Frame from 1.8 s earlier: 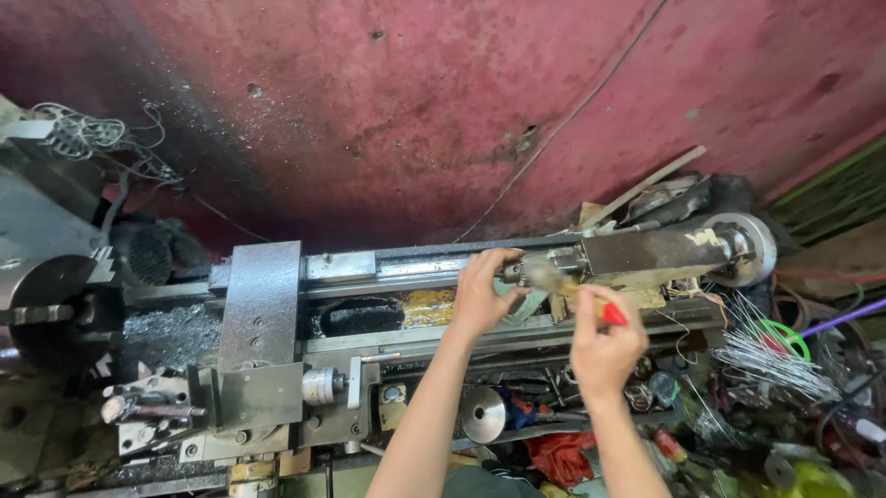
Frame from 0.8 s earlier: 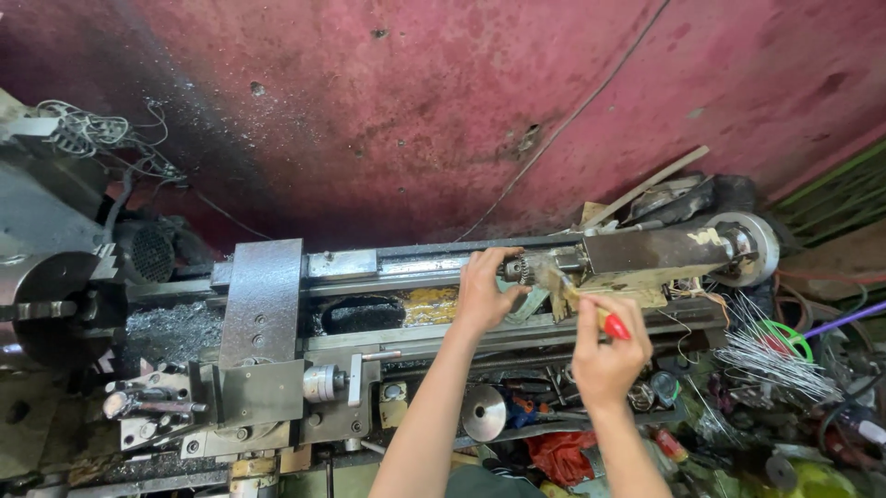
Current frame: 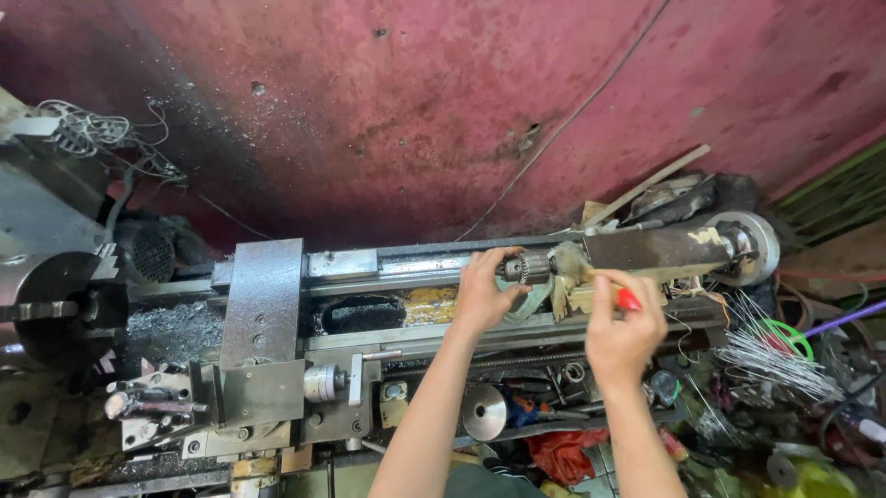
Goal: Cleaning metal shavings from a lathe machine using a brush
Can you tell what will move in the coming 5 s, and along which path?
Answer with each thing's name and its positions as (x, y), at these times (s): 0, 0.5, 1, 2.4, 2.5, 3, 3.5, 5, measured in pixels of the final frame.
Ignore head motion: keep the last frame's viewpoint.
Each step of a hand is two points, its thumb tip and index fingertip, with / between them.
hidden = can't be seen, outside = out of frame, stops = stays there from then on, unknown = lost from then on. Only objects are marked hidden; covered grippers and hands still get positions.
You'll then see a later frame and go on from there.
paintbrush with red-tipped wooden handle: (594, 278) (589, 268) (592, 262) (561, 269) (567, 259) (573, 277) (560, 286) (548, 268)
right hand: (600, 277)/(599, 278) (596, 261)/(593, 264) (599, 253)/(598, 257) (562, 262)/(564, 265) (574, 248)/(572, 251) (576, 269)/(579, 274) (562, 280)/(562, 286) (551, 265)/(550, 266)

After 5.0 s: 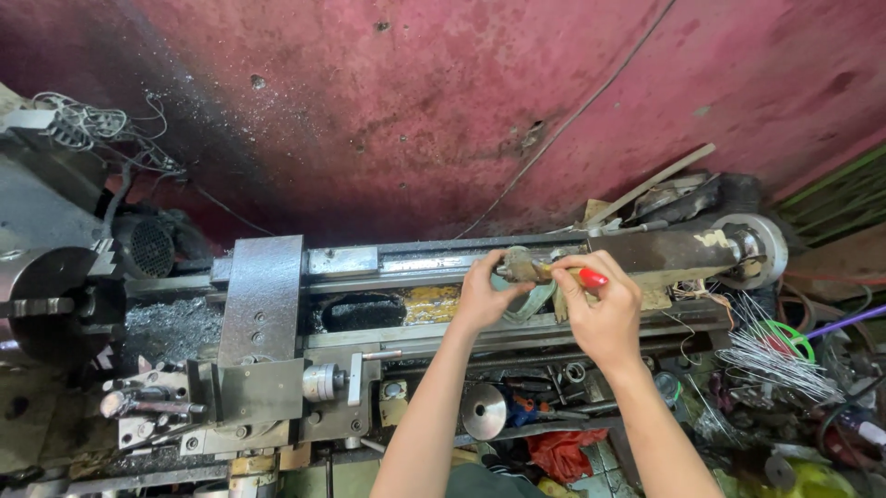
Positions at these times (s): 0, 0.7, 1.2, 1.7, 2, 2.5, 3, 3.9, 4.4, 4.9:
paintbrush with red-tipped wooden handle: (551, 271) (561, 270) (569, 257) (588, 255) (562, 258) (563, 235) (551, 232) (560, 236) (592, 244) (587, 258)
right hand: (554, 268)/(554, 269) (565, 264)/(565, 264) (571, 253)/(570, 257) (593, 244)/(594, 249) (571, 247)/(569, 252) (572, 215)/(575, 224) (555, 210)/(561, 216) (556, 221)/(565, 224) (593, 229)/(598, 233) (596, 243)/(597, 248)

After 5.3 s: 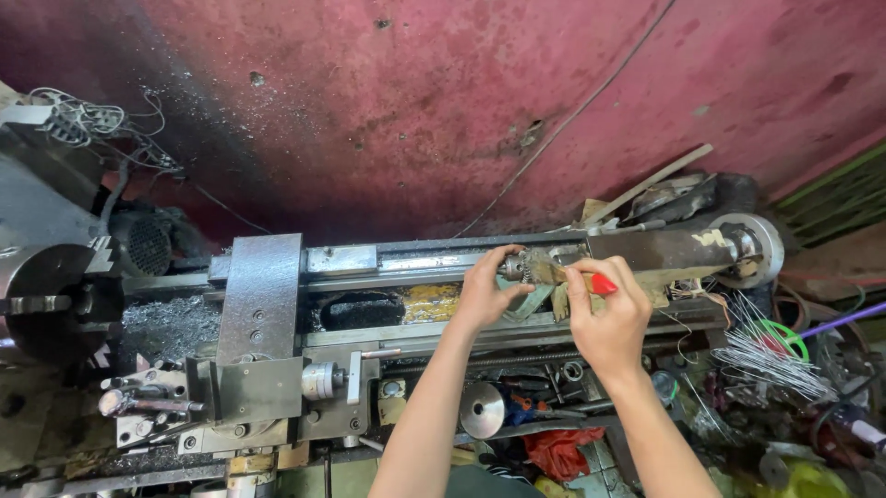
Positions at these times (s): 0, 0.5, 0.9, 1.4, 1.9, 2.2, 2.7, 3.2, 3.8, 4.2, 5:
paintbrush with red-tipped wooden handle: (569, 275) (566, 273) (591, 256) (601, 252) (577, 258) (553, 263) (370, 291) (319, 286) (318, 311) (329, 308) (344, 317)
left hand: (533, 290)/(521, 248) (534, 289)/(521, 252) (534, 288)/(521, 251) (531, 291)/(521, 251) (533, 290)/(522, 251) (525, 297)/(505, 247) (427, 424)/(430, 371) (222, 420)/(228, 401) (177, 403)/(160, 365) (191, 407)/(185, 395) (191, 407)/(185, 397)
right hand: (570, 268)/(568, 274) (566, 267)/(565, 275) (597, 243)/(600, 250) (609, 238)/(611, 244) (586, 245)/(586, 253) (557, 255)/(558, 262) (368, 281)/(371, 283) (317, 287)/(317, 281) (310, 307)/(315, 308) (319, 305)/(327, 305) (337, 315)/(344, 316)

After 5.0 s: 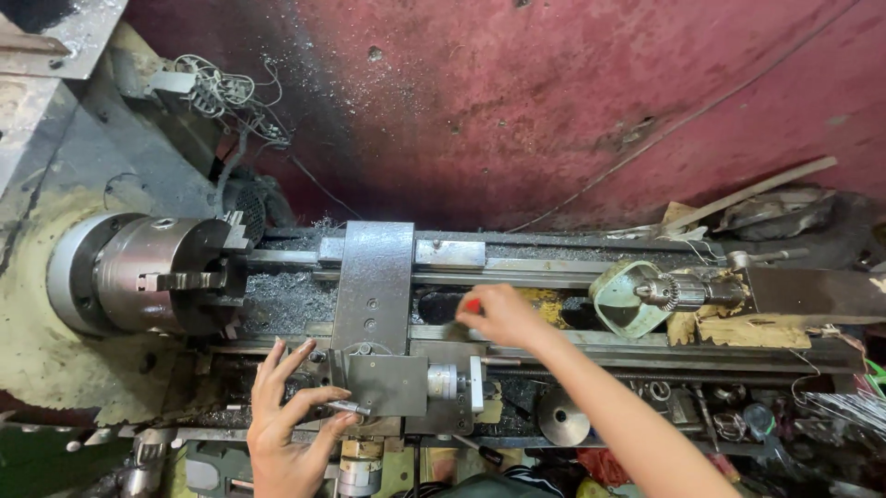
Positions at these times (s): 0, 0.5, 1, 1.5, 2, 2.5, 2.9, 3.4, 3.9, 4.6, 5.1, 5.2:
paintbrush with red-tipped wooden handle: (462, 318) (448, 318) (457, 316) (499, 309) (547, 331) (495, 327) (555, 333) (605, 343) (532, 327) (538, 324) (463, 322) (496, 322)
right hand: (457, 316)/(460, 316) (440, 312)/(441, 315) (452, 312)/(452, 312) (493, 303)/(497, 305) (545, 317)/(547, 322) (496, 324)/(492, 321) (555, 333)/(554, 327) (600, 343)/(601, 337) (523, 320)/(532, 328) (534, 316)/(535, 316) (459, 318)/(458, 321) (492, 315)/(493, 313)

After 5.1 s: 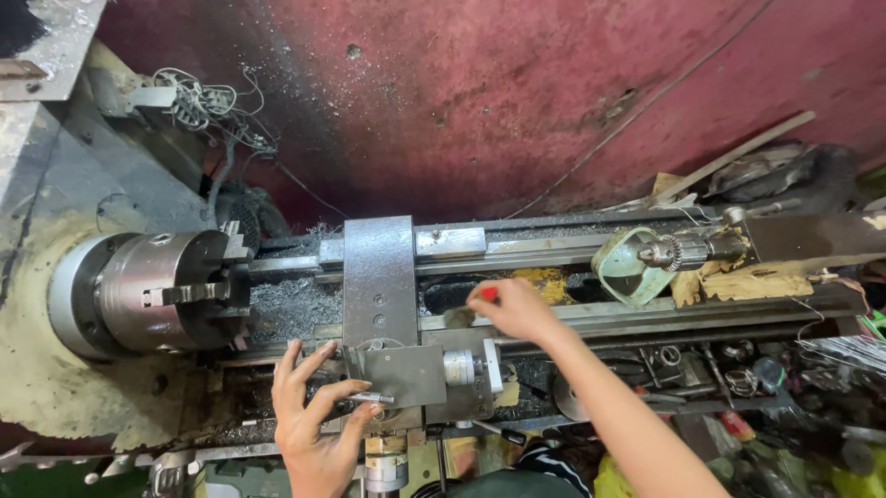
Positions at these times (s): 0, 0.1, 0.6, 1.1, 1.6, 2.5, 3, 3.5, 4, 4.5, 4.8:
paintbrush with red-tipped wooden handle: (472, 307) (505, 303) (504, 302) (558, 310) (468, 307) (520, 311) (498, 310) (507, 305) (548, 315) (468, 311) (574, 315)
right hand: (467, 303)/(466, 307) (499, 297)/(500, 295) (503, 297)/(500, 295) (558, 305)/(557, 303) (463, 304)/(464, 305) (519, 306)/(520, 304) (499, 309)/(493, 306) (512, 308)/(506, 300) (546, 310)/(547, 307) (465, 307)/(465, 311) (575, 309)/(574, 307)

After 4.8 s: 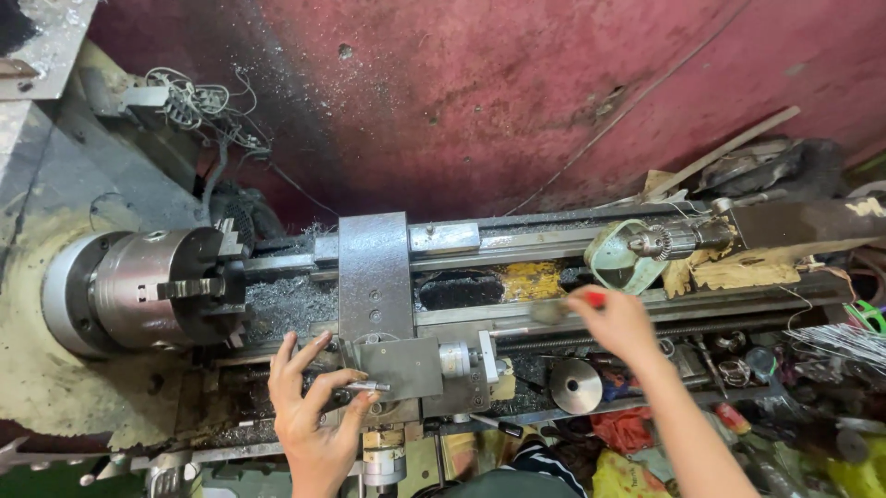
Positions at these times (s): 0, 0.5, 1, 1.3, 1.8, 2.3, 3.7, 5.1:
paintbrush with red-tipped wooden handle: (568, 306) (559, 322) (494, 303) (571, 301) (535, 320) (523, 316) (554, 355) (500, 435)
right hand: (569, 300)/(567, 299) (551, 320)/(557, 310) (495, 298)/(491, 298) (575, 296)/(573, 294) (545, 329)/(536, 318) (518, 314)/(516, 313) (565, 358)/(558, 351) (493, 441)/(489, 428)

